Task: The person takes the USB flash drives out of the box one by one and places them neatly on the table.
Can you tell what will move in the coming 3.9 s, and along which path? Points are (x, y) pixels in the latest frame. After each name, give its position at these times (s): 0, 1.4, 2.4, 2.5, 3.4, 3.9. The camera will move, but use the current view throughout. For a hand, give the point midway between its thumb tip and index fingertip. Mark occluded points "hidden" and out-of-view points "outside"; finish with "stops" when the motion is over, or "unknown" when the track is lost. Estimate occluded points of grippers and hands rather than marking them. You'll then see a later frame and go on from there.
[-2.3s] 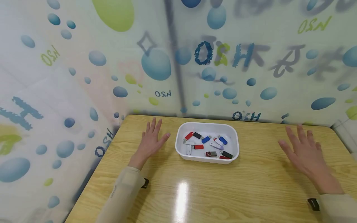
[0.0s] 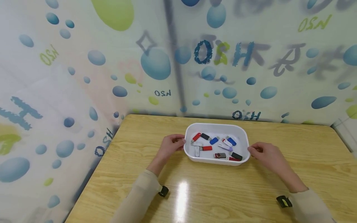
white and purple USB drive: (225, 147) (224, 146) (225, 144) (227, 144) (248, 142) (266, 149)
right hand: (246, 150) (221, 148) (224, 147) (224, 146) (245, 146) (262, 152)

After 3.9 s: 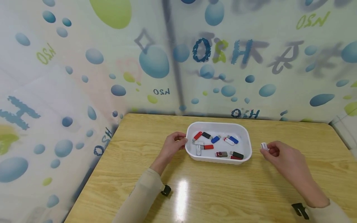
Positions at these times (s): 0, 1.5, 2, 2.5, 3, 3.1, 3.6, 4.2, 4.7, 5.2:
white and purple USB drive: (264, 147) (273, 161) stops
black USB drive: (237, 155) (237, 155) (237, 155) (237, 155) (237, 155) (237, 155) (237, 155) (230, 153) (230, 150) (231, 148)
right hand: (261, 150) (270, 164) (271, 153) (246, 143) (231, 149) stops

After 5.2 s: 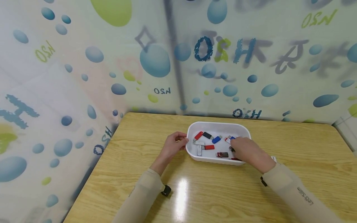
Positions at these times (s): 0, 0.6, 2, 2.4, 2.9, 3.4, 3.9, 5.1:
black USB drive: (232, 149) (236, 143) (271, 145) (279, 148) (288, 151) (291, 154) (286, 160) (283, 163)
right hand: (230, 151) (232, 144) (267, 147) (274, 149) (284, 153) (288, 155) (283, 165) (281, 167)

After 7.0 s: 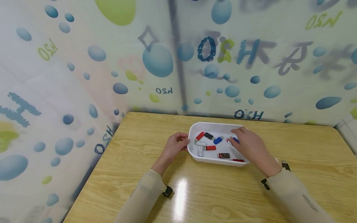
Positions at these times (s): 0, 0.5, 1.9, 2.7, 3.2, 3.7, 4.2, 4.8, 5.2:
white and red USB drive: (229, 141) (229, 141) (228, 144) (236, 137) (254, 136) (271, 141) (290, 147) (304, 155) (302, 160)
right hand: (228, 137) (225, 141) (225, 146) (234, 141) (249, 139) (265, 143) (285, 148) (301, 156) (300, 163)

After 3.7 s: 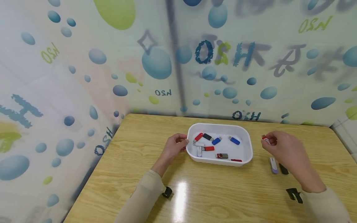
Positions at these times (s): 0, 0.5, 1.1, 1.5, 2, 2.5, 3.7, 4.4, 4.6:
white and red USB drive: (267, 140) (286, 146) (300, 154) (298, 159) (295, 166) (293, 169) hidden (294, 168) (294, 168)
right hand: (262, 143) (282, 148) (298, 156) (297, 163) (292, 166) (291, 169) (271, 142) (233, 143) (227, 145)

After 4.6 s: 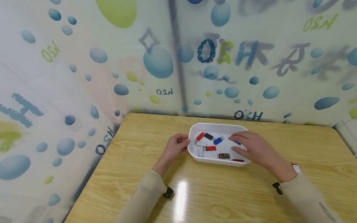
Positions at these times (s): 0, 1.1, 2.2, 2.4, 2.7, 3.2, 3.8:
gray and red swivel USB drive: (224, 155) (221, 154) (223, 151) (224, 150) (225, 148) (237, 147) (258, 147)
right hand: (229, 145) (218, 155) (219, 154) (219, 154) (220, 151) (232, 151) (251, 150)

